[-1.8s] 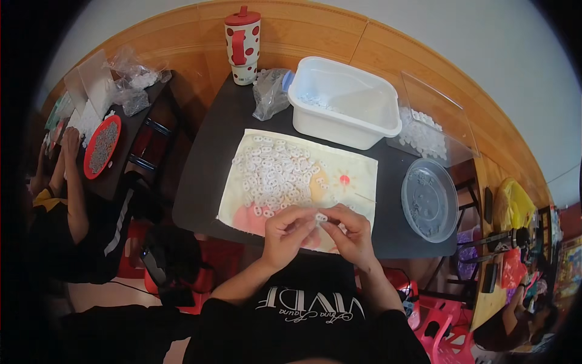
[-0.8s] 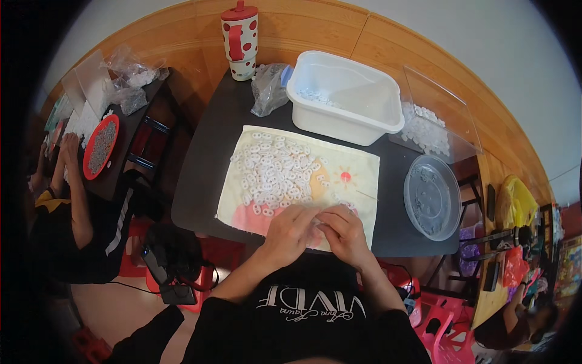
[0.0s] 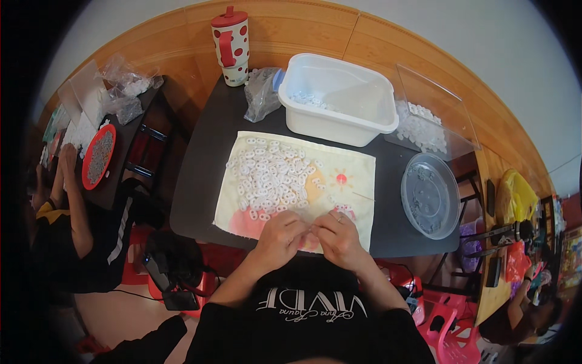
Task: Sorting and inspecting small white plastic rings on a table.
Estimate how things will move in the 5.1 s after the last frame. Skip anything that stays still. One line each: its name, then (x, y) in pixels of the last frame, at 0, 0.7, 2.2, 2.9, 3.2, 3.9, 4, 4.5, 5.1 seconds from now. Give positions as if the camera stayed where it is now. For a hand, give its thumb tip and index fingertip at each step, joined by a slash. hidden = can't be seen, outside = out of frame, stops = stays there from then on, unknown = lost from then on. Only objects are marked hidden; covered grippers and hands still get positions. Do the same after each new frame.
left hand: (302, 232)/(306, 228) (299, 237)/(303, 234) (302, 227)/(305, 216) (313, 222)/(316, 218) (312, 221)/(317, 213) stops
right hand: (320, 234)/(315, 230) (320, 245)/(318, 239) (321, 206)/(322, 204) (422, 194)/(421, 188) (413, 195)/(413, 195) (340, 222)/(338, 220) (332, 221)/(331, 219) (326, 223)/(327, 220) (338, 214)/(337, 211)

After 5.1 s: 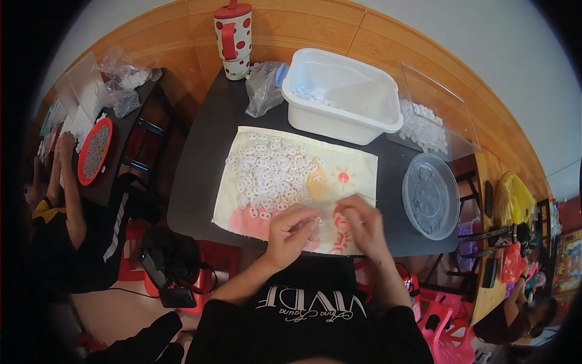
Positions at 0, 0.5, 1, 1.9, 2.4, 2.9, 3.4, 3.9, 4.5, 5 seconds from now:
left hand: (313, 224)/(320, 213) (309, 222)/(313, 212) (309, 222)/(311, 213) (310, 222)/(312, 213) (311, 224)/(314, 202) (310, 224)/(315, 206) (309, 222)/(315, 207) (310, 224)/(318, 207) (307, 223)/(312, 216) (308, 226)/(312, 221)
right hand: (340, 213)/(339, 210) (336, 185)/(333, 176) (332, 166)/(327, 157) (336, 184)/(331, 175) (325, 208)/(320, 203) (324, 210)/(321, 205) (322, 222)/(317, 211) (325, 224)/(322, 212) (324, 225)/(320, 221) (327, 227)/(319, 222)

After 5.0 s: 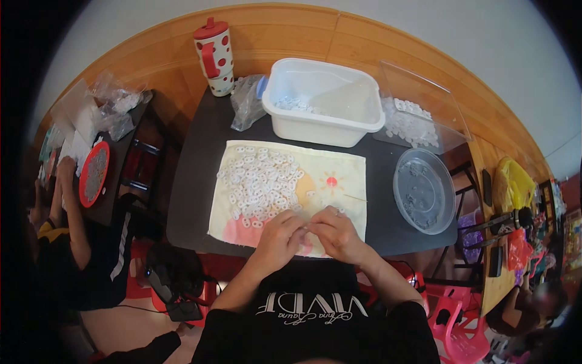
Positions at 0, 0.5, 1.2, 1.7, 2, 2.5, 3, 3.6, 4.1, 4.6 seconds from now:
left hand: (301, 232)/(304, 226) (297, 236)/(299, 232) (295, 237)/(297, 233) (297, 229)/(302, 216) (302, 232)/(307, 223) (300, 231)/(304, 223) (295, 223)/(299, 212) (313, 230)/(315, 225) (310, 229)/(312, 221) (306, 229)/(309, 220)
right hand: (319, 231)/(311, 227) (319, 239)/(311, 233) (318, 240)/(312, 236) (346, 205)/(342, 201) (442, 99)/(441, 96) (317, 196)/(315, 191) (323, 224)/(324, 221) (333, 234)/(332, 228) (410, 208)/(410, 201) (410, 190)/(410, 187)

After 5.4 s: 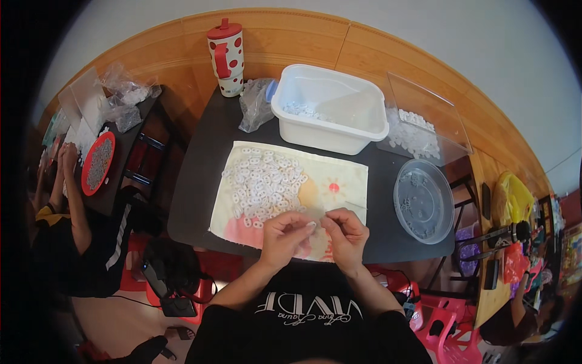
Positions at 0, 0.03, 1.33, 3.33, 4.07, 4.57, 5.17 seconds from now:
small white plastic ring piece: (312, 224) (312, 224) (319, 224) (299, 225) (310, 226) stops
left hand: (310, 230)/(312, 222) (310, 230)/(311, 223) (312, 230)/(314, 224) (293, 228)/(296, 220) (306, 233)/(309, 215) (305, 230)/(308, 215) (300, 230)/(305, 220)
right hand: (322, 221)/(325, 216) (323, 221)/(325, 216) (325, 223)/(330, 217) (306, 213)/(308, 209) (319, 222)/(316, 216) (317, 229)/(313, 221) (315, 231)/(312, 226)

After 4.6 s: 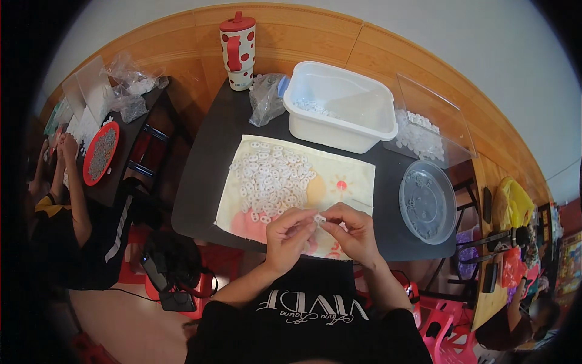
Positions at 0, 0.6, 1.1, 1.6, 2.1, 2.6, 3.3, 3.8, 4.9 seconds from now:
left hand: (312, 226)/(317, 211) (307, 226)/(312, 216) (309, 228)/(314, 220) (303, 231)/(310, 225) (305, 235)/(308, 234) (302, 231)/(311, 218) (306, 231)/(311, 222) (303, 227)/(307, 218) (298, 222)/(301, 210)
right hand: (324, 225)/(321, 218) (322, 227)/(319, 222) (323, 227)/(320, 222) (323, 233)/(317, 227) (324, 239)/(317, 231) (358, 208)/(354, 205) (323, 183)/(320, 177) (324, 206)/(325, 200) (312, 223)/(311, 218)

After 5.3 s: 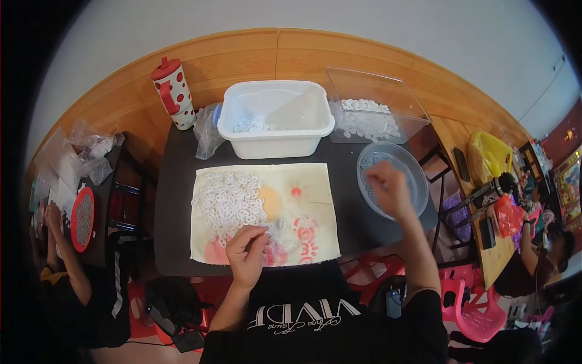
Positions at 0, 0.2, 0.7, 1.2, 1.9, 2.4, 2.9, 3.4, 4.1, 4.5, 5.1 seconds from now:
small white plastic ring piece: (266, 229) (274, 229) (274, 232) (281, 230) (283, 233) (281, 236) (270, 227) (269, 229) (274, 231) (278, 233) hidden
left hand: (265, 237)/(267, 230) (270, 234)/(272, 226) (270, 236)/(271, 229) (276, 234)/(277, 226) (279, 238)/(282, 229) (278, 238)/(281, 232) (267, 234)/(266, 222) (266, 233)/(264, 223) (272, 236)/(271, 226) (275, 238)/(275, 228) (276, 239)/(277, 233)
right hand: (366, 184)/(364, 177) (377, 182)/(372, 178) (375, 184)/(370, 181) (327, 215)/(324, 215) (292, 236)/(289, 223) (288, 237)/(286, 228) (305, 215)/(300, 209) (306, 250)/(296, 246) (297, 232)/(292, 228) (286, 230)/(282, 227) (281, 235)/(281, 233)

